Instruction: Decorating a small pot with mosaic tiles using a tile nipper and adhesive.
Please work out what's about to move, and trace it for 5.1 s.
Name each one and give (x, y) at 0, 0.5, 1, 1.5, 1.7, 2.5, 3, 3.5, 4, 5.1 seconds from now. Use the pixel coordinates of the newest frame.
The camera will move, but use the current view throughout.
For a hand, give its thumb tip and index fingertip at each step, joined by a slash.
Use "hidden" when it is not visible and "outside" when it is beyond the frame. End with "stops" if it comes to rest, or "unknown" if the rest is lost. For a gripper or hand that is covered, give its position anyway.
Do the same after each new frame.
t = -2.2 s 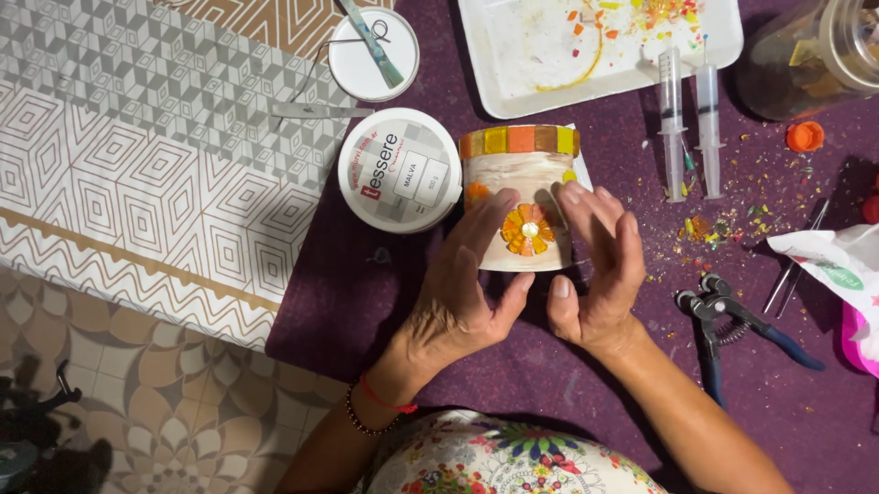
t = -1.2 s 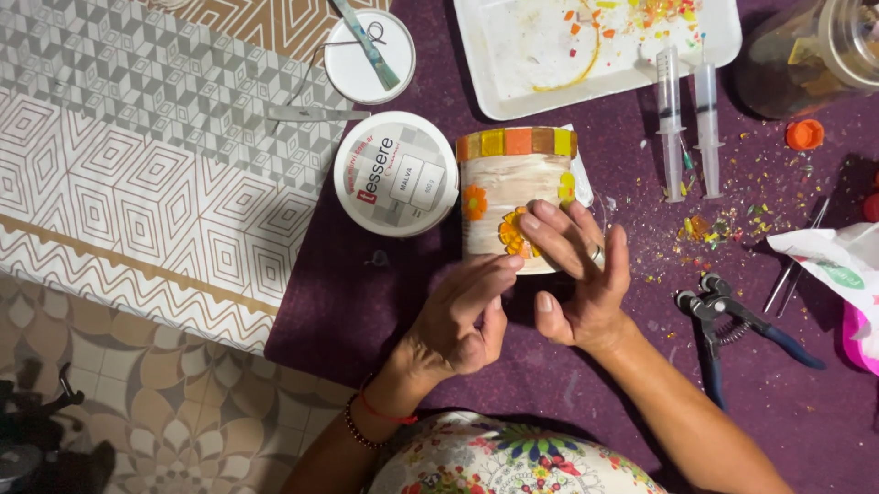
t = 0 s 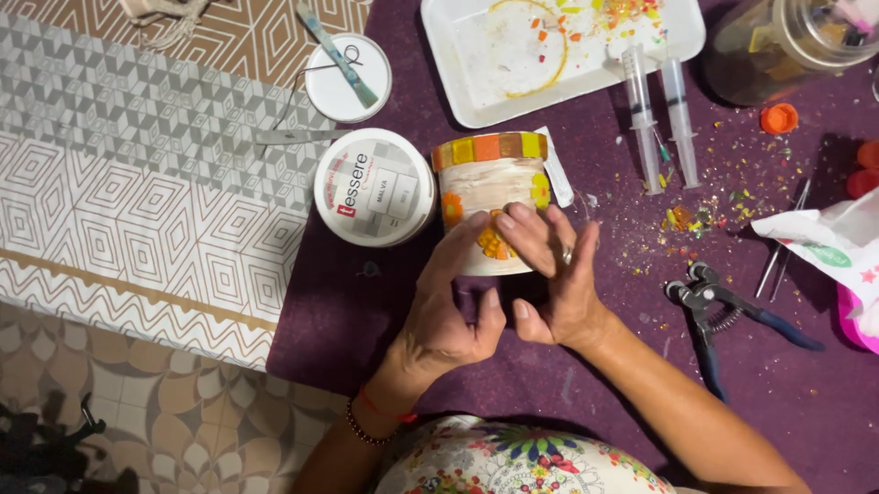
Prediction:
clear plastic syringe: (679, 121) (679, 121) (679, 121) (684, 103) (728, 149) (681, 258) (691, 261) (680, 251) (785, 289) (746, 270)
white printed paper towel: (831, 247) (831, 247) (831, 247) (831, 247) (831, 247) (831, 247) (831, 247) (831, 247) (831, 247) outside
left hand: (493, 288)/(482, 217) outside/(647, 285) outside/(825, 277) (704, 268)/(654, 188) (715, 232)/(659, 154) (686, 261)/(712, 224) (695, 265)/(717, 215) (685, 267)/(719, 231) (754, 304)/(789, 264) (731, 295)/(745, 243)
right hand: (517, 310)/(599, 223) (682, 296)/(654, 197) (800, 309)/(753, 260) (694, 134)/(696, 129) (731, 186)/(731, 151) (672, 301)/(637, 291) (687, 297)/(645, 309) (662, 289)/(636, 320) (795, 332)/outside outside

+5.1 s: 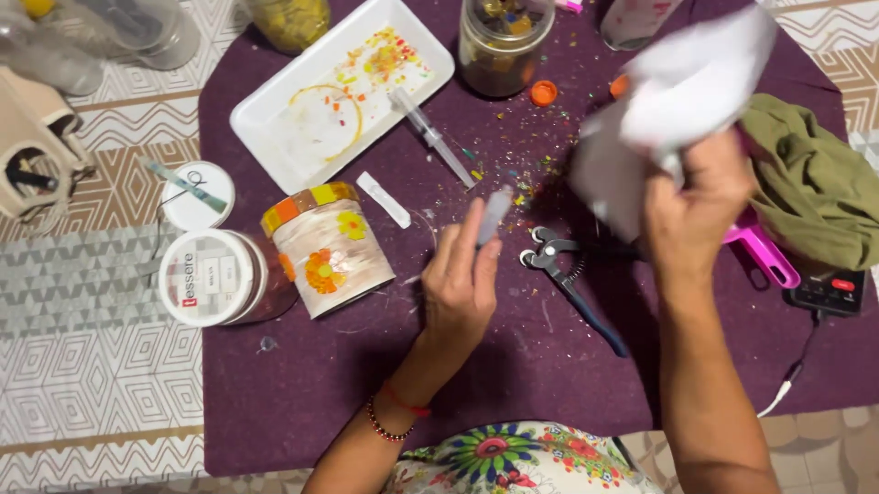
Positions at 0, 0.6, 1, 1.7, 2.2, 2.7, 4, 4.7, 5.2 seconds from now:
clear plastic syringe: (492, 220) hidden hidden (507, 231) (512, 231) (507, 226) (180, 134) (310, 113) (313, 151)
clear plastic syringe: (433, 137) (433, 137) (433, 137) (433, 137) (433, 137) (433, 137) (433, 137) (421, 145) (415, 123)
white printed paper towel: (669, 117) (509, 179) (512, 180) (581, 237) (551, 257) (541, 259) (666, 140) stops
left hand: (493, 243)/(478, 200) (512, 254)/(502, 222) (507, 254)/(501, 223) (501, 252)/(486, 217) (503, 250)/(491, 212) (498, 247)/(487, 209) (235, 144)/(200, 118) (311, 135)/(308, 74) (327, 153)/(333, 118)
right hand: (653, 146)/(651, 143) (543, 215)/(541, 197) (545, 207)/(549, 220) (597, 193)/(596, 159) (550, 209)/(545, 194) (548, 214)/(533, 201) (501, 180)/(491, 163) (441, 173)/(461, 162) (441, 156)/(445, 153)

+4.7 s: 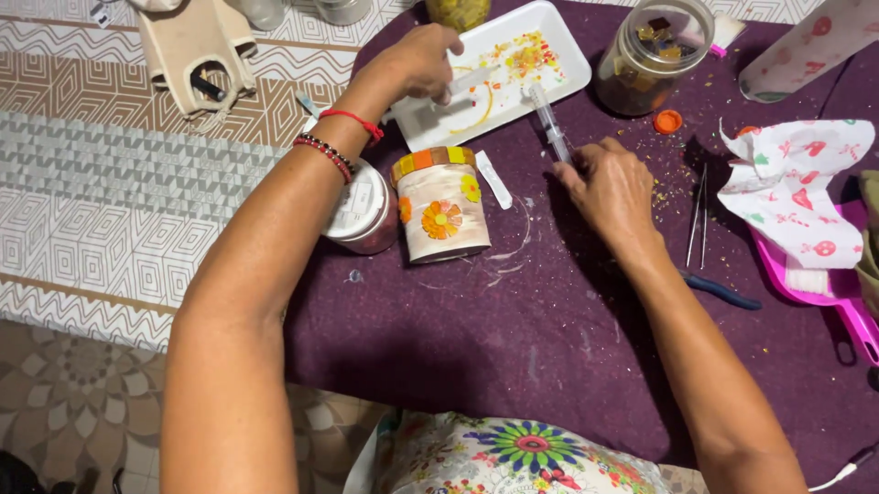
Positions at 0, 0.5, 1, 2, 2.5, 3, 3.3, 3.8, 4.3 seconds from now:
clear plastic syringe: (453, 86) (444, 120) stops
clear plastic syringe: (554, 133) (556, 112) (579, 118) (555, 206) (407, 227) (578, 212) (667, 191) (651, 191) (551, 199)
syringe plunger with black tip: hidden hidden hidden hidden (545, 281) (657, 216) (795, 154) (816, 157) (653, 174)
white printed paper towel: (794, 189) (794, 189) (794, 189) (794, 189) (794, 189) (794, 189) (797, 160) (788, 145) (626, 183)
left hand: (445, 106)/(459, 54) (454, 125)/(467, 97) (585, 77)/(578, 57) (549, 202)/(573, 195) (390, 226)/(404, 192) (609, 235)/(596, 193) (696, 209)/(675, 211) (691, 189)/(675, 158) (594, 174)/(613, 173)
right hand: (556, 166)/(575, 162) (561, 150)/(565, 149) (573, 171)/(549, 169) (569, 250)/(550, 284) (554, 273)/(545, 318) (663, 233)/(654, 203) (726, 181)/(811, 159) (766, 171)/(810, 157) (652, 199)/(641, 187)

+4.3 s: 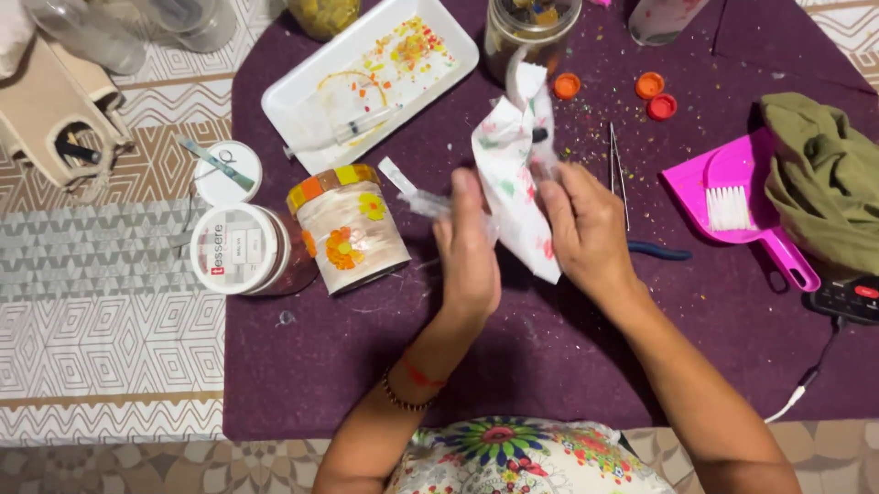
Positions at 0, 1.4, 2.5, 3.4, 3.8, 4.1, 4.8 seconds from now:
clear plastic syringe: (439, 209) (434, 182) (491, 221) (435, 195) (442, 210) (444, 198) (471, 218)
syringe plunger with black tip: (545, 154) hidden hidden (571, 188) (547, 212) (533, 235) (626, 168)
white printed paper towel: (516, 172) (521, 169) (555, 195) (504, 187) (518, 193) (498, 201) (525, 194)
left hand: (477, 173)/(502, 163) (488, 176)/(499, 171) (520, 183)/(511, 212) (502, 187)/(505, 189) (496, 201)/(502, 197) (494, 197)/(508, 178) (500, 199)/(502, 219)
right hand: (549, 180)/(539, 169) (528, 203)/(517, 208) (542, 221)/(560, 245) (576, 197)/(590, 185) (523, 220)/(535, 191) (512, 229)/(516, 195) (567, 185)/(581, 162)

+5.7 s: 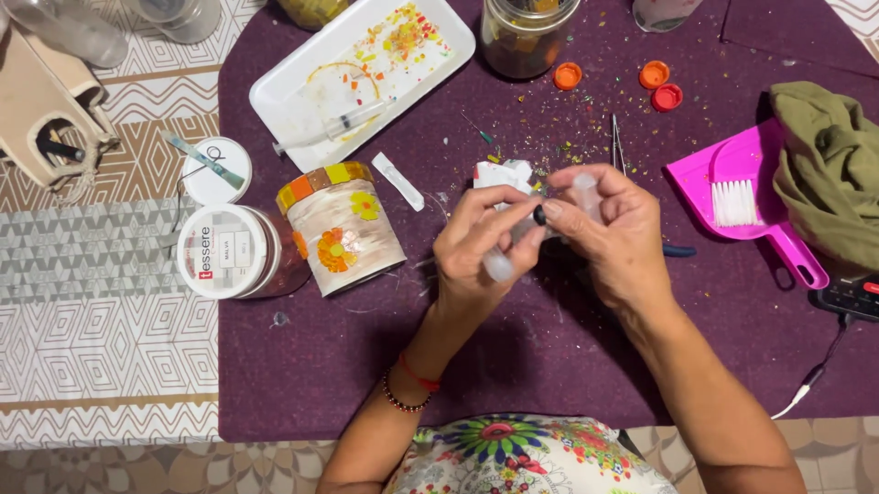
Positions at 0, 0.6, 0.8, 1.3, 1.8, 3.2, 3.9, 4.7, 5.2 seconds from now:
clear plastic syringe: (499, 263) (444, 227) (440, 232) (478, 274) (499, 288) (536, 287) (482, 231) (526, 233) (525, 232)
syringe plunger with black tip: (588, 199) (539, 215) (533, 217) (525, 220) (531, 217) (682, 149) stops
white printed paper towel: (505, 181) (505, 181) (505, 181) (505, 181) (505, 181) (511, 232) (530, 262) (536, 247) (538, 245)
needle with green hub: (482, 134) (482, 134) (482, 134) (482, 134) (482, 134) (482, 134) (524, 95) (568, 176) (569, 192)
left hand: (540, 227)/(535, 196) (508, 223)/(516, 204) (509, 225)/(517, 206) (501, 224)/(509, 198) (522, 225)/(526, 192) (532, 263)/(513, 272) (508, 236)/(492, 212) (534, 251)/(516, 229) (533, 249)/(517, 227)
right hand: (543, 207)/(555, 175) (540, 225)/(544, 209) (539, 224)/(540, 215) (539, 222)/(527, 219) (540, 217)/(534, 211) (516, 154)/(515, 145) (544, 107)/(549, 108) (595, 171)/(605, 167) (589, 176)/(599, 172)

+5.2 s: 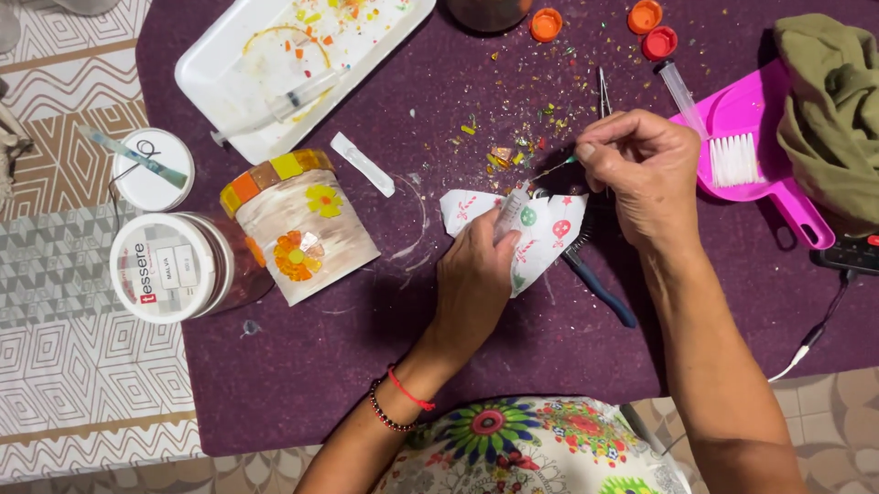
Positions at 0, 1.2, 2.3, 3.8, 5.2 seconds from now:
clear plastic syringe: (510, 214) (444, 207) (512, 187) (499, 217) (497, 223)
white printed paper towel: (525, 231) (499, 220) (448, 190) stops
needle with green hub: (556, 167) (526, 216) (613, 180) (549, 183) (519, 189)
left hand: (520, 232)/(500, 208) (509, 212)/(481, 219) (492, 196)/(482, 178) (507, 224)/(486, 209) (521, 232)/(486, 184)
right hand: (577, 147)/(589, 141) (534, 229)/(538, 229) (649, 194)/(648, 176) (581, 157)/(592, 160) (523, 202)/(547, 162)

